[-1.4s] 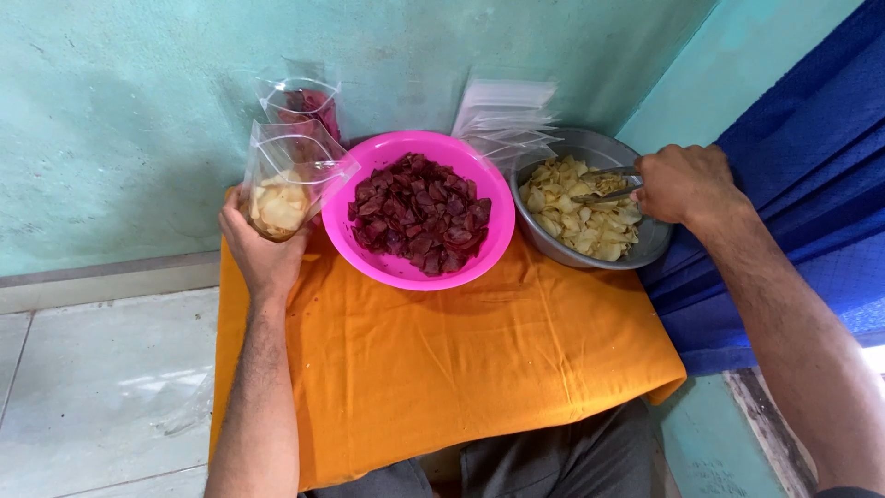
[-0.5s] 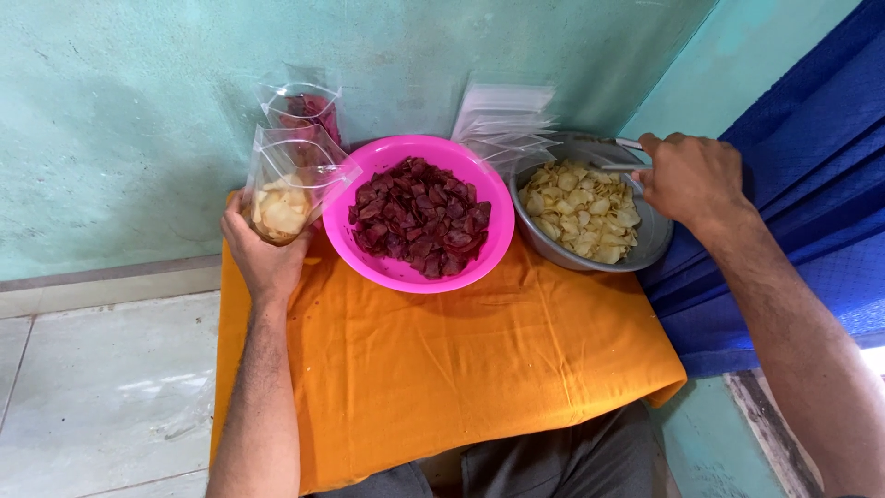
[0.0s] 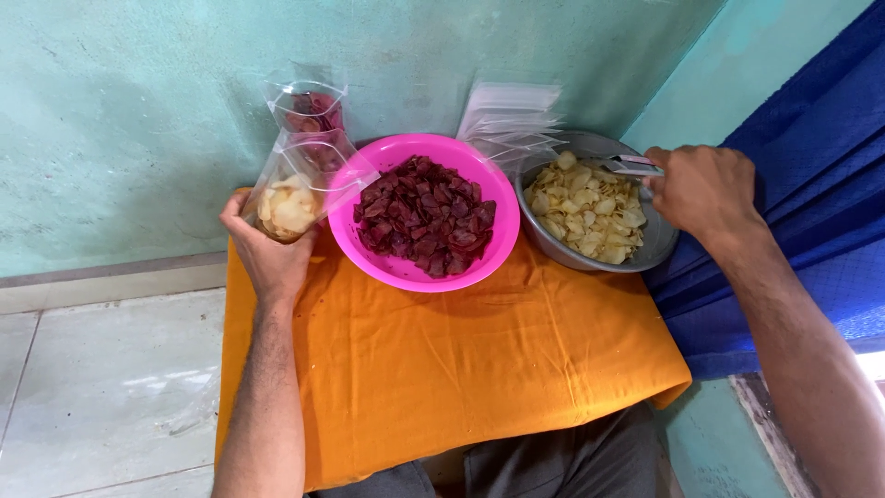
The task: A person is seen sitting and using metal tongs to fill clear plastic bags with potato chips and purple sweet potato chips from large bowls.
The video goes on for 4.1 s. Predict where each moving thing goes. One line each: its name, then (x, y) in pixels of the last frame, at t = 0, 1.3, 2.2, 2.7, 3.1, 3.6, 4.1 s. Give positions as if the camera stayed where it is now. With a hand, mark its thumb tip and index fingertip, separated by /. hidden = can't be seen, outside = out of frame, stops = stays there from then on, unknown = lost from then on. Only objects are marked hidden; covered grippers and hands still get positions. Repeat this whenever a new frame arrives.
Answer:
metal tongs: (635, 166) (401, 190) (347, 209) (335, 200) (343, 182) (339, 186) (323, 185)
clear plastic bag of yellow potato chips: (300, 190) (317, 199) (310, 204) (305, 196) (302, 197) (304, 196) (296, 195)
left hand: (315, 223)/(247, 197) (310, 211)/(265, 183) (314, 211)/(266, 184) (312, 210)/(258, 183) (306, 210)/(250, 181) (311, 212)/(256, 182) (304, 209)/(245, 186)
right hand: (653, 181)/(651, 157) (441, 214)/(439, 198) (394, 217)/(378, 212) (374, 211)/(362, 196) (393, 188)/(377, 170) (381, 193)/(365, 184) (359, 196)/(343, 182)

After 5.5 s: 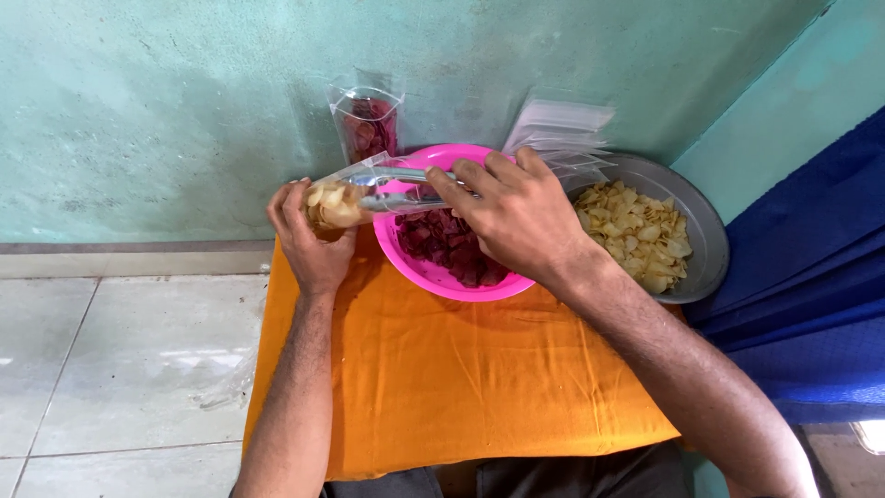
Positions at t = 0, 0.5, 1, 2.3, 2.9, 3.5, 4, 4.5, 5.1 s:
metal tongs: (407, 187) (382, 193) (376, 190) (677, 239) (677, 215) (611, 206) (458, 201) (451, 197) (400, 208)
clear plastic bag of yellow potato chips: (354, 196) (358, 200) (357, 200) (342, 176) (348, 180) (364, 190) (370, 199) stops
right hand: (453, 204)/(433, 176) (420, 206)/(405, 190) (412, 199)/(398, 185) (699, 258)/(701, 219) (691, 227)/(702, 206) (654, 241)/(656, 208) (498, 227)/(489, 197) (495, 219)/(484, 185) (441, 219)/(427, 197)

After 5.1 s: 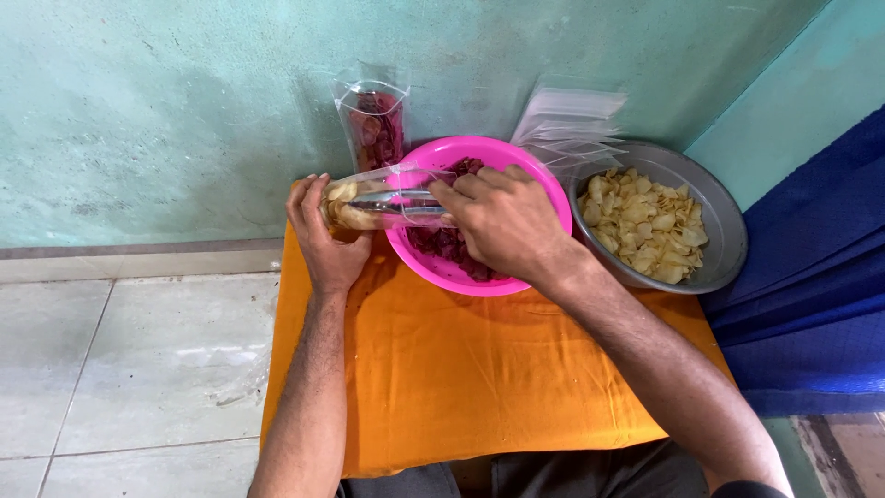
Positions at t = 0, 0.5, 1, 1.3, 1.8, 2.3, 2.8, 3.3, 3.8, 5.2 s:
metal tongs: (409, 203) (434, 200) (435, 198) (433, 202) (512, 172) (691, 202) (680, 203) (658, 207) (644, 213) (700, 205)
clear plastic bag of yellow potato chips: (376, 199) (379, 197) (375, 196) (375, 198) (365, 186) (318, 176) (327, 182) (335, 183) (338, 182) (374, 192)
left hand: (373, 211)/(328, 176) (372, 211)/(326, 177) (367, 212)/(323, 177) (368, 210)/(325, 176) (359, 211)/(311, 177) (369, 210)/(312, 185) (365, 215)/(319, 189) (366, 212)/(324, 188) (371, 211)/(325, 187) (355, 217)/(327, 177)
right hand: (451, 213)/(436, 191) (476, 215)/(465, 192) (465, 213)/(461, 187) (468, 217)/(461, 194) (537, 201)/(532, 153) (711, 224)/(721, 197) (695, 229)/(712, 206) (674, 232)/(690, 208) (659, 237)/(674, 220) (729, 237)/(736, 221)

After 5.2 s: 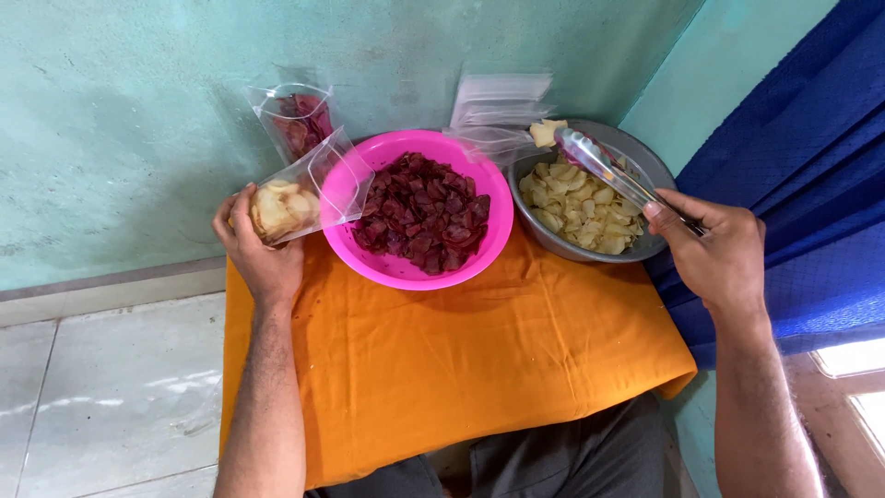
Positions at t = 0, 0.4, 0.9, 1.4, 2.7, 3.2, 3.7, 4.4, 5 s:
metal tongs: (622, 177) (523, 203) (396, 207) (360, 211) (449, 184) (451, 180) (451, 182) (466, 174) (468, 175)
clear plastic bag of yellow potato chips: (307, 198) (307, 199) (316, 207) (315, 205) (279, 187) (274, 186) (276, 191) (273, 196) (267, 196)
small bunch of yellow potato chips: (546, 133) (430, 169) hidden hidden hidden hidden hidden hidden hidden
left hand: (291, 225)/(252, 187) (296, 216)/(252, 184) (295, 217)/(256, 182) (298, 220)/(259, 182) (330, 223)/(265, 193) (325, 216)/(278, 200) (331, 221)/(253, 194) (323, 217)/(263, 204) (318, 220)/(265, 210)
right hand: (650, 205)/(656, 189) (562, 232)/(565, 209) (425, 225)/(421, 204) (395, 231)/(401, 214) (469, 227)/(484, 187) (472, 224)/(488, 185) (469, 225)/(485, 185) (473, 218)/(500, 177) (477, 215)/(500, 179)

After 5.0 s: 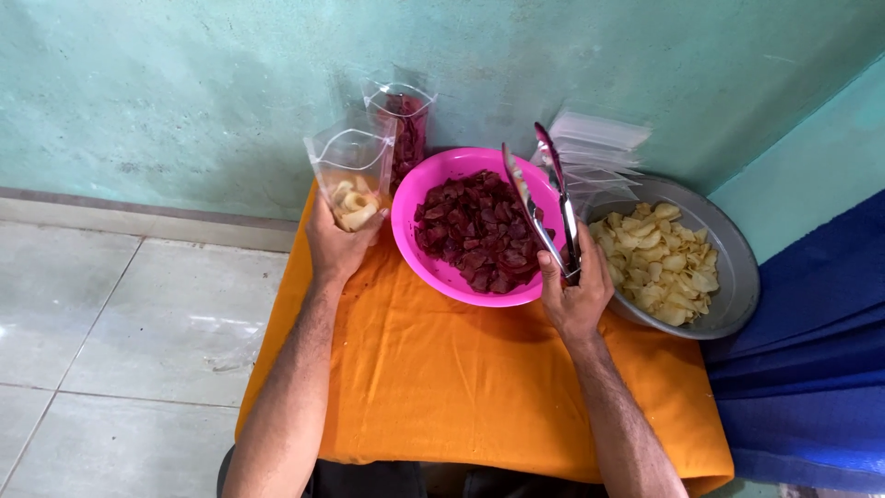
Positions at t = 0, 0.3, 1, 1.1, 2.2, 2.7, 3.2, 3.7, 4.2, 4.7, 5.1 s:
metal tongs: (545, 208) (553, 198) (703, 182) (701, 195) (680, 264) (693, 256) (678, 261) (694, 253) (665, 283) (683, 263) (607, 252)
clear plastic bag of yellow potato chips: (353, 180) (350, 183) (363, 177) (367, 179) (364, 177) (362, 175) (363, 175) (362, 176) (363, 175) (370, 178) (383, 195)
left hand: (390, 214)/(347, 192) (391, 216)/(336, 181) (382, 210)/(339, 185) (382, 212)/(342, 189) (384, 211)/(346, 195) (381, 216)/(346, 187) (387, 210)/(347, 195) (380, 216)/(345, 188) (379, 215)/(347, 194) (377, 218)/(345, 197) (371, 204)/(341, 185)
right hand: (543, 249)/(576, 220) (552, 249)/(582, 220) (696, 227)/(711, 218) (694, 235)/(713, 225) (695, 288)/(717, 289) (698, 281)/(721, 285) (686, 282)/(702, 264) (704, 281)/(729, 263) (678, 313)/(690, 274) (699, 291)/(708, 268) (632, 300)/(641, 258)

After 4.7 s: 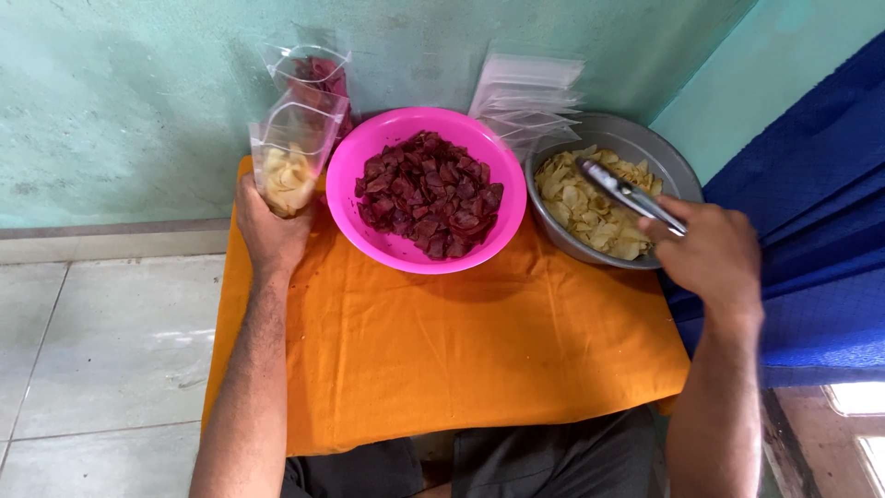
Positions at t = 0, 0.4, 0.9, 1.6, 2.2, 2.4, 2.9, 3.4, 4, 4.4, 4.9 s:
metal tongs: (629, 195) (550, 196) (426, 201) (387, 201) (371, 204) (392, 193) (423, 179) (445, 159) (470, 147) (461, 153) (457, 152)
clear plastic bag of yellow potato chips: (295, 156) (310, 172) (306, 184) (301, 183) (306, 187) (302, 184) (294, 176) (294, 179) (234, 169) (258, 155) (257, 152)
left hand: (312, 199)/(271, 181) (299, 185)/(259, 168) (289, 191)/(262, 161) (291, 188)/(260, 159) (298, 189)/(260, 160) (291, 187)/(251, 160) (276, 188)/(233, 158) (325, 187)/(261, 159) (328, 183)/(268, 161) (339, 204)/(284, 178) (314, 189)/(272, 167)
right hand: (646, 221)/(653, 196) (580, 240)/(584, 197) (455, 221)/(448, 188) (429, 205)/(416, 190) (417, 211)/(400, 194) (429, 213)/(421, 169) (457, 213)/(468, 162) (469, 202)/(485, 158) (483, 192)/(505, 150) (476, 196)/(500, 154) (474, 194)/(496, 153)

